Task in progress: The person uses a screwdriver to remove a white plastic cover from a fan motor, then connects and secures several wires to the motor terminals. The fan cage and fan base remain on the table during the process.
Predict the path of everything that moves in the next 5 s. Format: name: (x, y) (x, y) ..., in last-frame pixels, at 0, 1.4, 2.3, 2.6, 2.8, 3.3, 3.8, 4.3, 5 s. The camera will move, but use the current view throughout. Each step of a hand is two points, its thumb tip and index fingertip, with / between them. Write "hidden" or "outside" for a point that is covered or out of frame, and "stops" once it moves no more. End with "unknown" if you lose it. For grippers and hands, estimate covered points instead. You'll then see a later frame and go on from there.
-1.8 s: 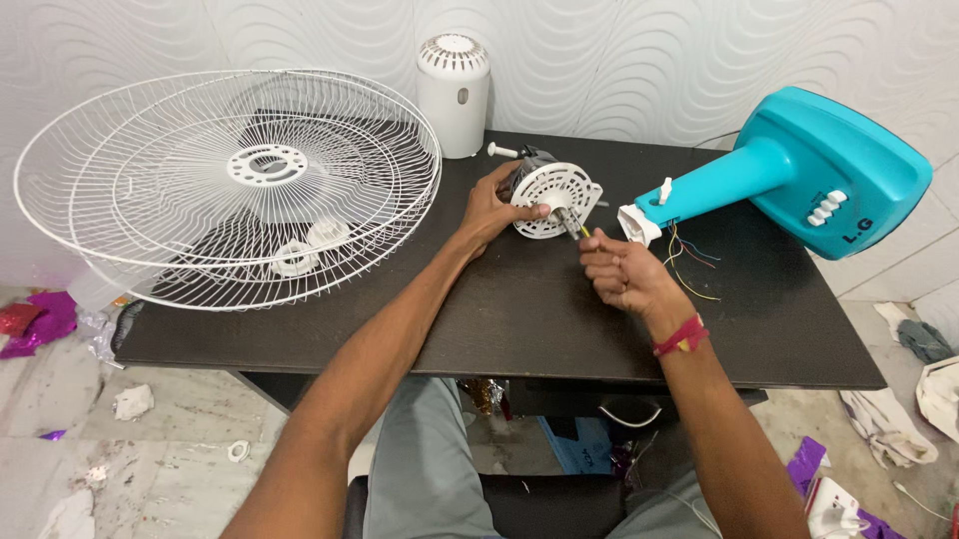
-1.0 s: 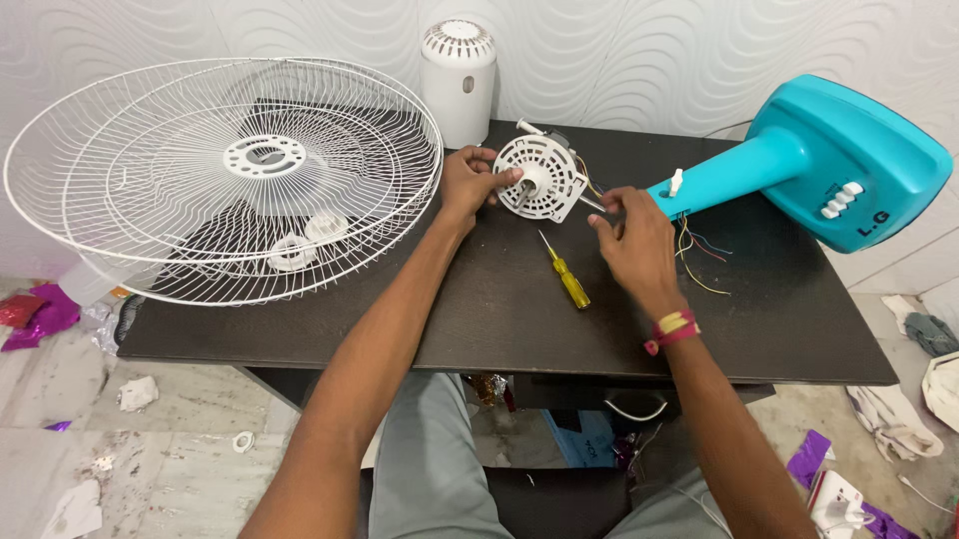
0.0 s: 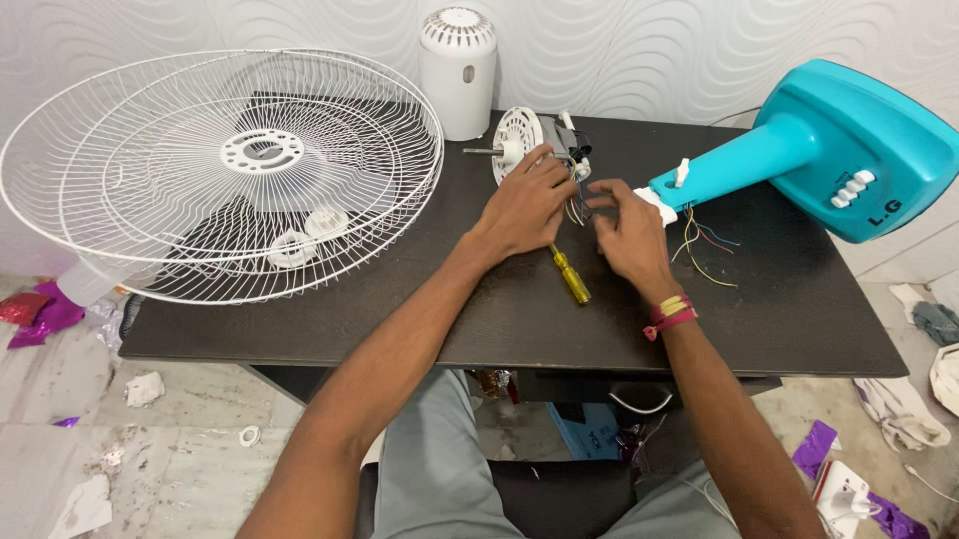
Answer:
left hand: (560, 206)/(571, 190) (577, 218)/(593, 206) (592, 203)/(582, 201) (591, 203)/(585, 201) (593, 204)/(587, 200) (594, 209)/(590, 208) (591, 203)/(588, 200) (592, 208)/(590, 208) (594, 195)/(594, 199)
right hand: (602, 217)/(598, 188) (624, 219)/(621, 221) (596, 226)/(606, 209) (588, 219)/(600, 208) (591, 218)/(598, 206) (612, 211)/(612, 211) (591, 220)/(606, 204) (651, 206)/(655, 207) (662, 282)/(672, 281)

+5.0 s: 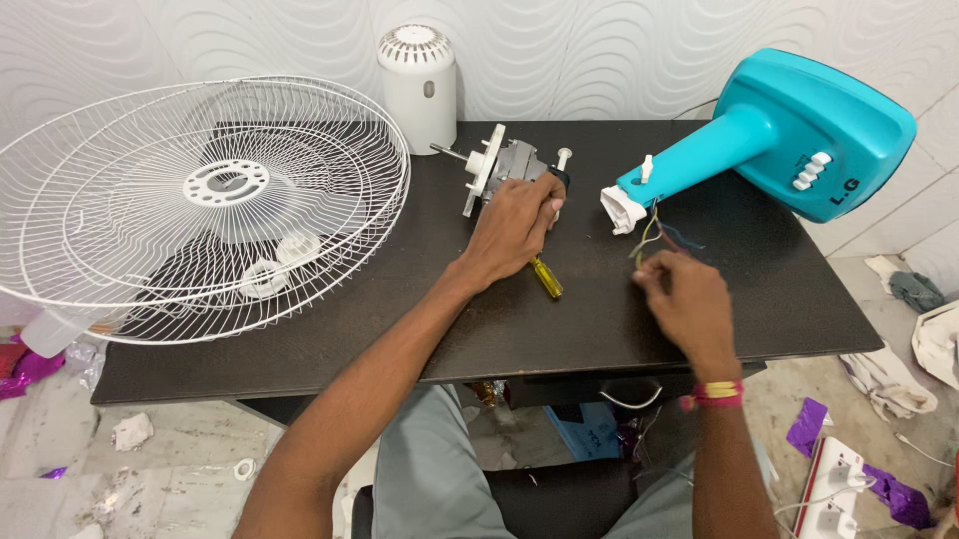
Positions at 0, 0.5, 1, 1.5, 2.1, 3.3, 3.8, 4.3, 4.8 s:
bunch of thin coloured wires: (658, 240) (623, 226) (590, 224) (608, 247) (593, 228) (575, 217) (573, 226) stops
left hand: (559, 199)/(559, 204) (561, 216)/(589, 208) (570, 209)/(577, 201) (568, 203)/(575, 198) (565, 204)/(568, 191) (570, 211)/(573, 212) (572, 220)/(568, 217) stops
right hand: (637, 278)/(647, 277) (603, 229)/(578, 231) (552, 230)/(539, 256) (631, 256)/(608, 232) (578, 241)/(580, 238) (578, 206)/(579, 193) (580, 217)/(575, 212) (576, 227)/(573, 218) (576, 221)/(584, 216)

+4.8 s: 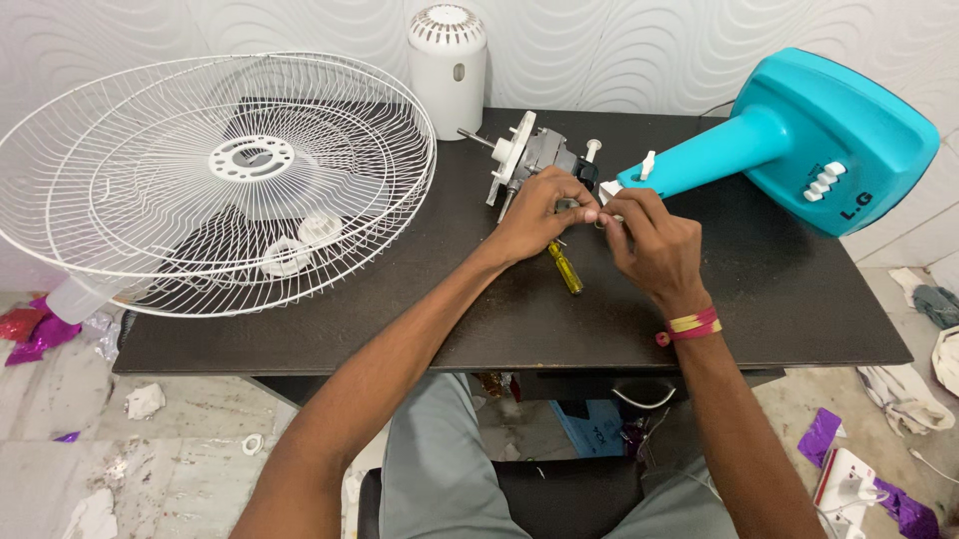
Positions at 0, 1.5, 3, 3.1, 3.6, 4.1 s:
left hand: (599, 219)/(597, 215) (577, 206)/(590, 198) stops
right hand: (602, 214)/(611, 210) (598, 214)/(605, 200) (603, 209)/(607, 206) (601, 209)/(599, 216) (631, 203)/(617, 210) (606, 209)/(611, 206)

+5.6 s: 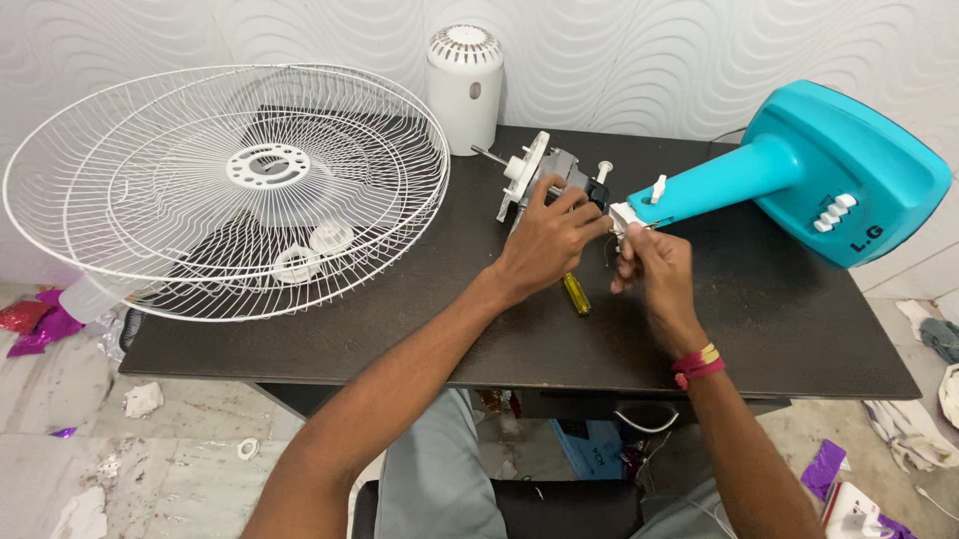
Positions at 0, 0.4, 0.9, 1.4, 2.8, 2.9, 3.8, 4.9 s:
left hand: (581, 228)/(604, 221) (585, 229)/(602, 222) (583, 229)/(609, 223) (584, 229)/(604, 220) (587, 212)/(575, 213) (576, 222)/(560, 229) (588, 245)/(585, 231) (594, 249)/(602, 238)
right hand: (635, 225)/(624, 259) (613, 234)/(621, 229) (623, 232)/(613, 261) (611, 239)/(623, 229) (625, 252)/(630, 249) (611, 261)/(634, 245) (621, 252)/(613, 234) (611, 255)/(614, 253)

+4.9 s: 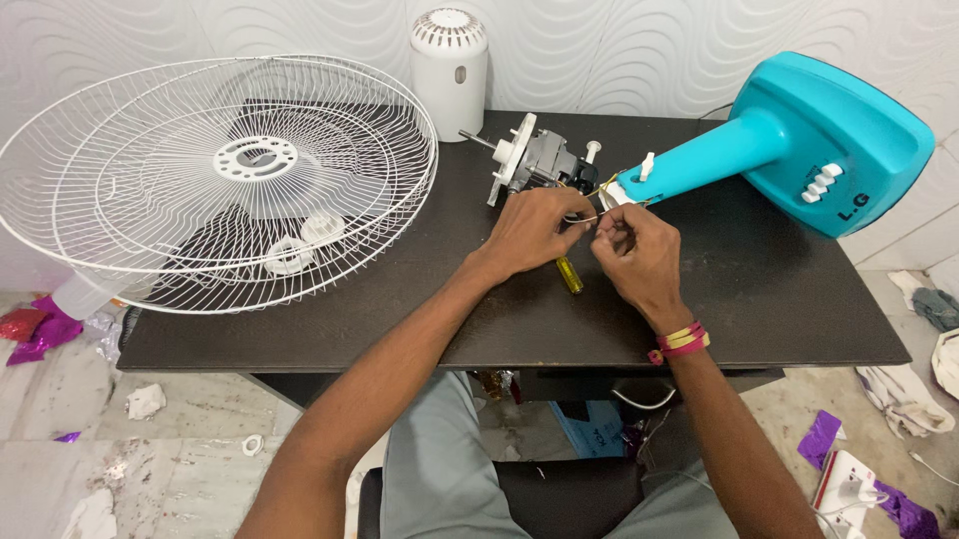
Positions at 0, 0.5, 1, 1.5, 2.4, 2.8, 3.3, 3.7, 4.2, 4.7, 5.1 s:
yellow-handled screwdriver: (568, 273) (568, 273) (568, 273) (565, 263) (603, 188) stops
bunch of thin coloured wires: (598, 214) (597, 215) (594, 199) (598, 208) (570, 204) stops
left hand: (582, 226)/(590, 214) (589, 227)/(584, 215) (576, 229)/(569, 224) (556, 225)/(558, 227) (546, 232)/(554, 227) stops
right hand: (600, 231)/(603, 229) (599, 229)/(603, 226) (585, 235)/(610, 211) (578, 271)/(586, 259) (601, 182)/(607, 175) (592, 187)/(603, 175) stops

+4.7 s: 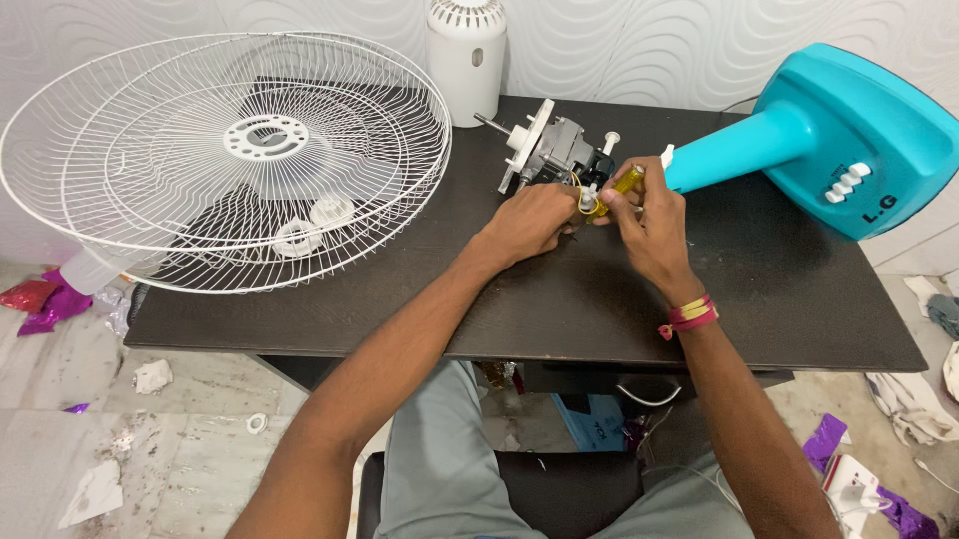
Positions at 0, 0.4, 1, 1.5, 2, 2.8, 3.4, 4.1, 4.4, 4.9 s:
yellow-handled screwdriver: (617, 189) (616, 189) (598, 189) (615, 191) (613, 189) (612, 190) (602, 195) (598, 189) (623, 203) (629, 197)
right hand: (605, 186)/(615, 176) (606, 187)/(618, 176) (584, 190)/(602, 174) (602, 188)/(615, 177) (597, 189)/(614, 177) (597, 191)/(614, 179) (586, 198)/(599, 184) (575, 193)/(603, 187) (594, 195)/(621, 190) (619, 188)/(642, 171)

